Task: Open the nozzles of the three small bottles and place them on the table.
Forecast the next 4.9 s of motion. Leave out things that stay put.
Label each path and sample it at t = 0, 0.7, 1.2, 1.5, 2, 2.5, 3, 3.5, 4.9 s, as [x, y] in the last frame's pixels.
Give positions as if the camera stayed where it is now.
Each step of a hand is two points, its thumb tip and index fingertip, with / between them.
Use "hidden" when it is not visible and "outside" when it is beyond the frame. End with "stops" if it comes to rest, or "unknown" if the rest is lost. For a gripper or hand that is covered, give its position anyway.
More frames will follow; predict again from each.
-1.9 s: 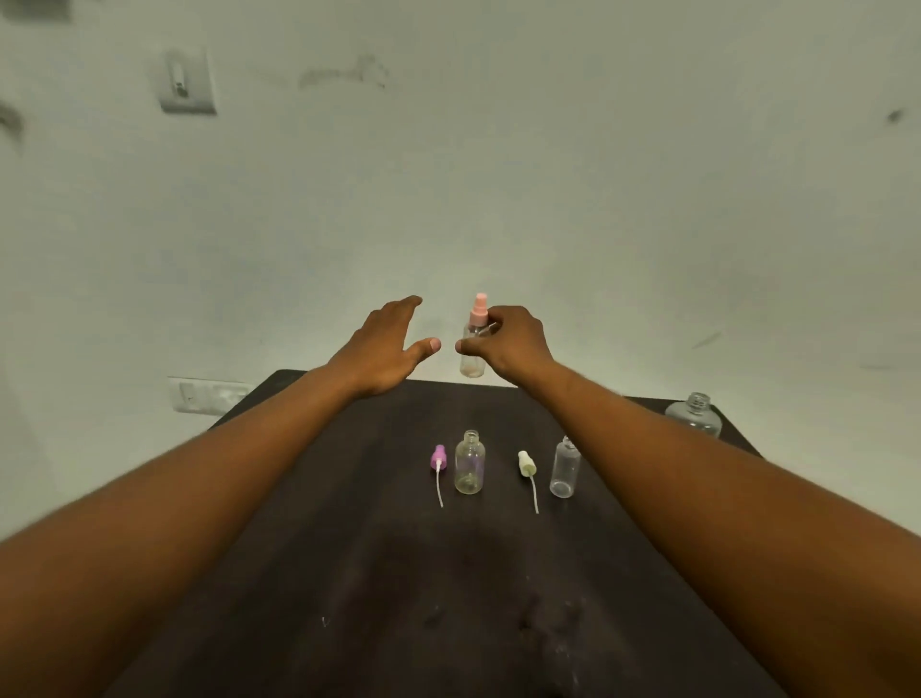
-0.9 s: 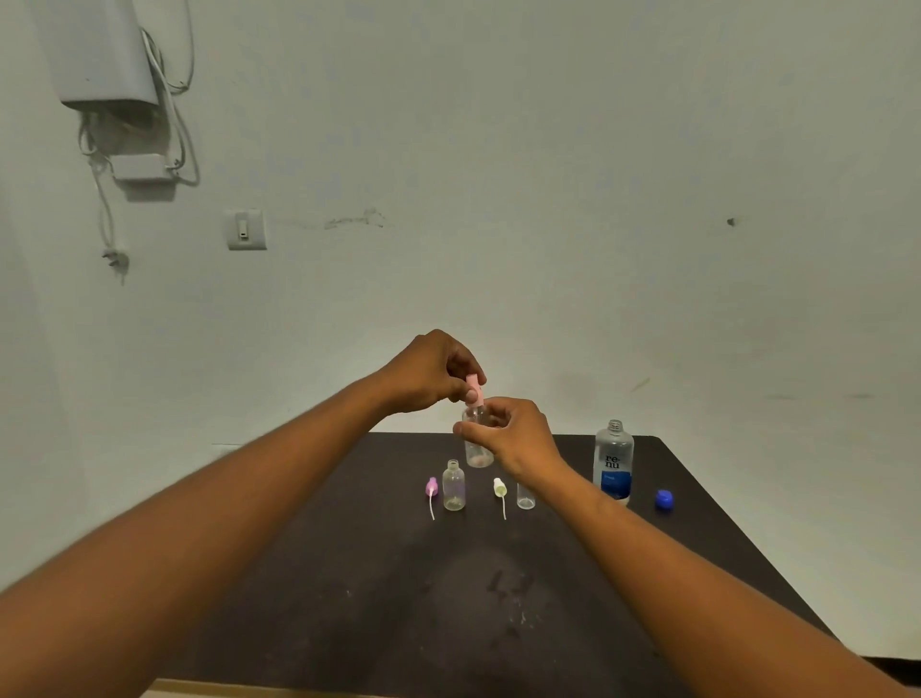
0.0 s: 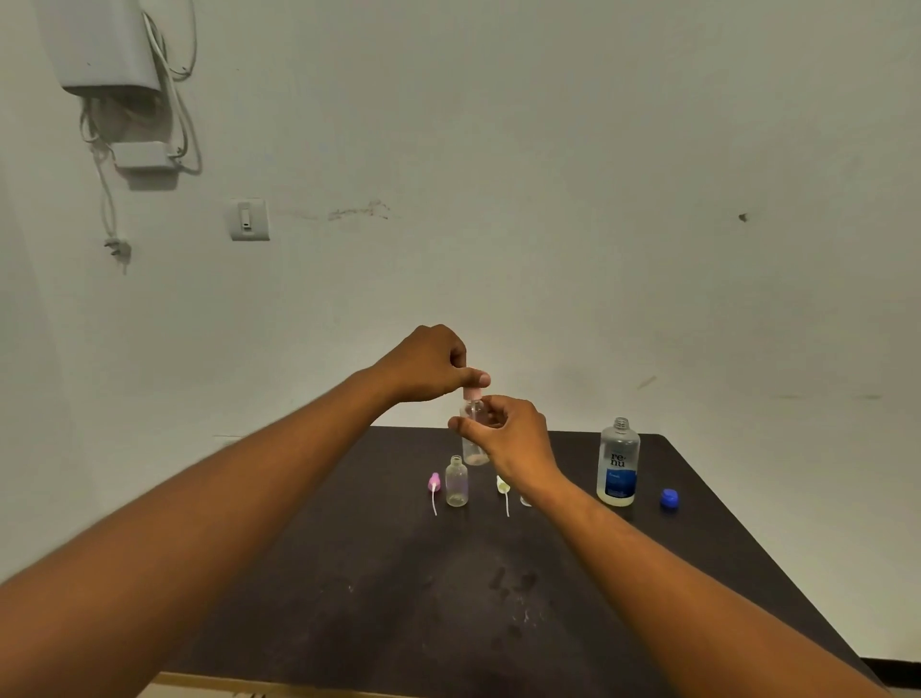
light pink spray nozzle: [472, 390] [469, 376] [430, 332] [382, 336] [352, 418] [352, 458] [357, 465] [369, 471] [376, 479]
small clear bottle: [475, 435] [473, 430] [462, 431] [439, 435] [388, 458] [385, 470] stops
left hand: [485, 375]/[458, 381] [472, 381]/[474, 373] [434, 337]/[428, 323] [381, 337]/[379, 325] [348, 417]/[356, 410] [351, 458]/[354, 453] [356, 465]/[358, 459] [370, 469]/[371, 468] [374, 470]/[371, 473]
right hand: [453, 415]/[467, 410] [450, 410]/[464, 409] [440, 426]/[455, 418] [414, 432]/[431, 427] [370, 455]/[386, 445] [370, 470]/[383, 462] [372, 477]/[387, 464] [385, 435]/[401, 430] [403, 427]/[407, 428]

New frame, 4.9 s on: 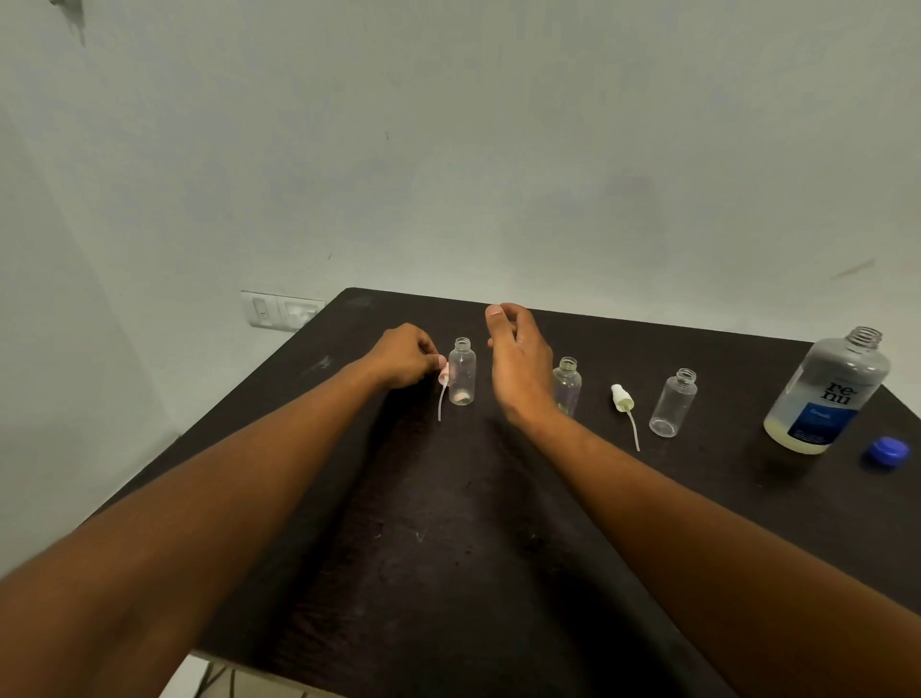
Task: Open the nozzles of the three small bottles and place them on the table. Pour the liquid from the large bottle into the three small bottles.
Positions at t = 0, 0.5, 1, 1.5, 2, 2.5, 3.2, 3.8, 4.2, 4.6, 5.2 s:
small slim clear bottle: [672, 403] [672, 403] [672, 403] [672, 403] [672, 403] [672, 403] [685, 403] [694, 419] [773, 469] outside outside
large clear bottle with blue label: [825, 391] [825, 391] [825, 391] [825, 391] [825, 391] [825, 391] [828, 392] [880, 427] outside outside outside
left hand: [441, 360]/[437, 363] [427, 351]/[425, 347] [461, 353]/[452, 328] [706, 419]/[677, 360] [714, 404]/[662, 338] [730, 398]/[659, 335] [710, 402]/[694, 399] [720, 420]/[704, 402] [819, 466]/[766, 434] outside outside
right hand: [495, 309]/[496, 310] [502, 309]/[514, 299] [682, 411]/[695, 363] [915, 492]/outside [822, 394]/[918, 379] [781, 380]/[838, 363] [787, 384]/[833, 365] [830, 415]/[874, 383] outside outside outside

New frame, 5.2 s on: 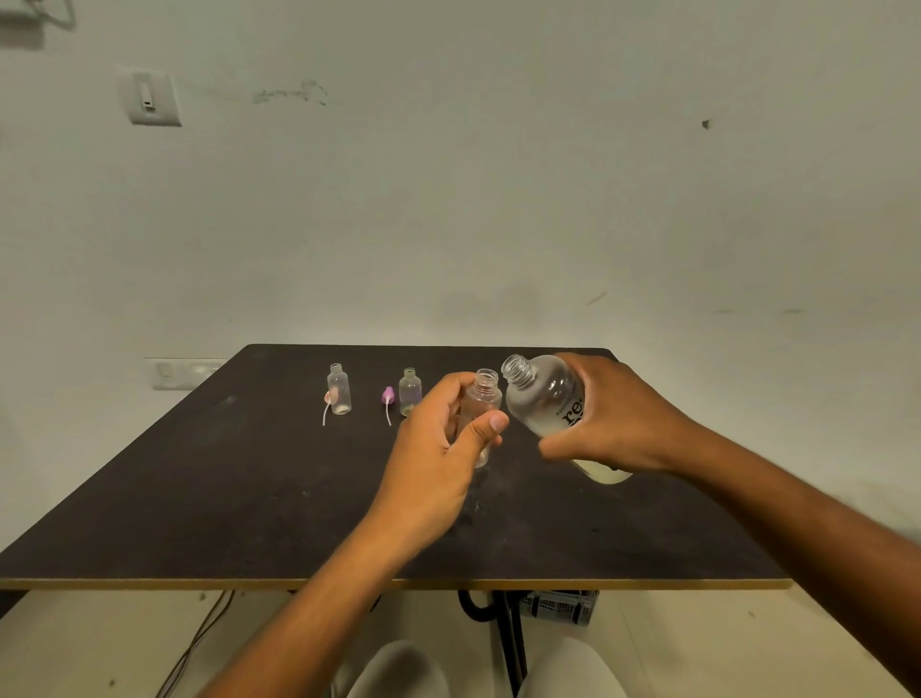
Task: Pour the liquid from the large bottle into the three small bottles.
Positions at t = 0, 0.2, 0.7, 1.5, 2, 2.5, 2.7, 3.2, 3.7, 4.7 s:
small slim clear bottle: [479, 414] [480, 415] [473, 421] [466, 431] [464, 432] [462, 431] [462, 432] [461, 432] [462, 434] [464, 419]
large clear bottle with blue label: [566, 416] [563, 415] [563, 406] [561, 388] [557, 386] [554, 382] [553, 380] [551, 380] [553, 382] [546, 393]
left hand: [502, 411]/[498, 384] [502, 413]/[500, 384] [495, 417]/[491, 392] [490, 423]/[484, 402] [487, 428]/[480, 406] [486, 426]/[475, 398] [486, 426]/[474, 398] [486, 427]/[473, 399] [486, 427]/[475, 400] [479, 418]/[474, 403]
right hand: [538, 450]/[520, 389] [537, 451]/[517, 387] [545, 447]/[529, 389] [552, 432]/[542, 378] [553, 435]/[538, 375] [547, 427]/[534, 366] [548, 426]/[531, 363] [550, 425]/[531, 365] [551, 429]/[534, 368] [522, 411]/[522, 374]

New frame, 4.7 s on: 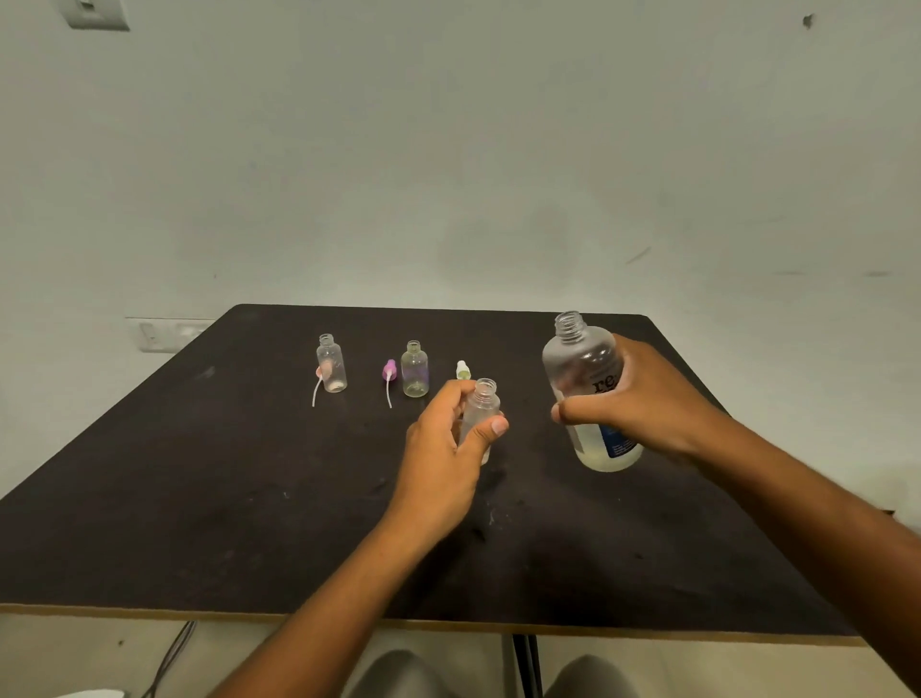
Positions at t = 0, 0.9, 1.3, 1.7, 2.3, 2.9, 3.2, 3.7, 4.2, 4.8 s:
small yellowish clear bottle: [414, 370] [414, 370] [414, 370] [414, 370] [414, 370] [420, 367] [432, 385] [461, 435] [487, 445] [480, 447]
small slim clear bottle: [479, 419] [511, 363] stops
large clear bottle with blue label: [591, 393] [612, 374] [614, 375] [589, 384] [497, 382] [500, 383] [536, 401] [602, 433] [617, 442] [617, 407]
left hand: [498, 417]/[492, 397] [530, 360]/[513, 347] [536, 364]/[507, 335] [508, 380]/[470, 337] [423, 387]/[387, 351] [438, 373]/[422, 357] [454, 389]/[441, 367] [486, 442]/[477, 408] [517, 460]/[507, 414] [510, 462]/[491, 402]
right hand: [556, 412]/[557, 361] [582, 386]/[591, 347] [582, 387]/[593, 347] [550, 399]/[561, 351] [461, 395]/[476, 343] [472, 399]/[483, 353] [502, 416]/[513, 365] [562, 461]/[550, 390] [574, 484]/[564, 406] [585, 470]/[579, 390]

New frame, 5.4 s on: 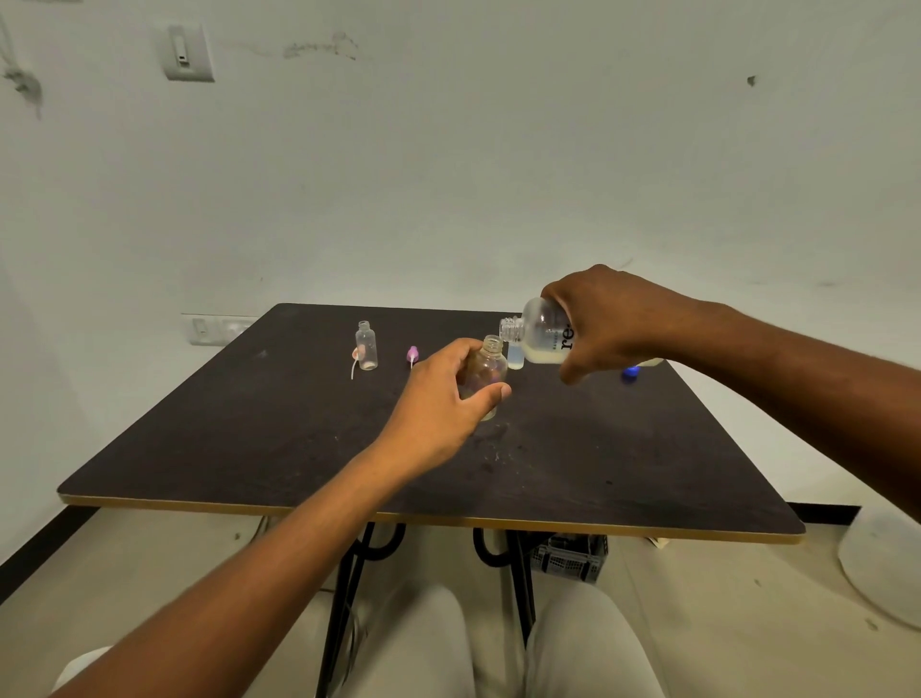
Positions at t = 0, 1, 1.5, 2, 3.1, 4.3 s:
small yellowish clear bottle: [485, 377] [482, 374] [482, 374] [482, 375] [478, 373] [454, 342]
large clear bottle with blue label: [577, 332] [571, 323] [570, 322] [568, 321] [562, 328] [593, 376]
left hand: [508, 384]/[490, 349] [506, 382]/[489, 346] [505, 382]/[489, 347] [505, 382]/[491, 348] [500, 378]/[482, 343] [468, 351]/[452, 334]
right hand: [561, 379]/[554, 325] [560, 370]/[550, 316] [559, 366]/[549, 311] [559, 364]/[543, 308] [546, 372]/[543, 323] [569, 385]/[577, 358]

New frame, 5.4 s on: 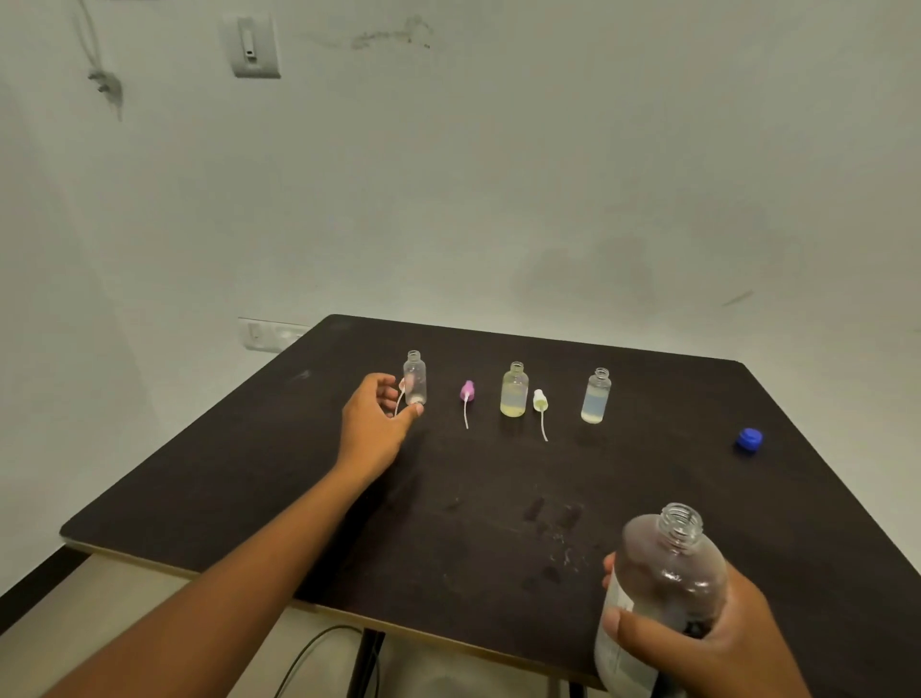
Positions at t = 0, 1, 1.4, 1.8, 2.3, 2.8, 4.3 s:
small clear bottle: [414, 379] [433, 362] [505, 393] [579, 432] [596, 453] [579, 455] [565, 472]
large clear bottle with blue label: [659, 604] [604, 492] [684, 470] [752, 469] [759, 456] [763, 428] [746, 394]
left hand: [420, 407]/[397, 383] [444, 370]/[431, 355] [516, 402]/[514, 372] [600, 459]/[576, 385] [627, 485]/[600, 400] [608, 482]/[574, 396] [594, 499]/[560, 414]
right hand: [608, 647]/[617, 552] [556, 506]/[577, 440] [625, 480]/[646, 414] [689, 499]/[697, 415] [695, 509]/[699, 411] [703, 503]/[718, 406] [726, 468]/[706, 372]

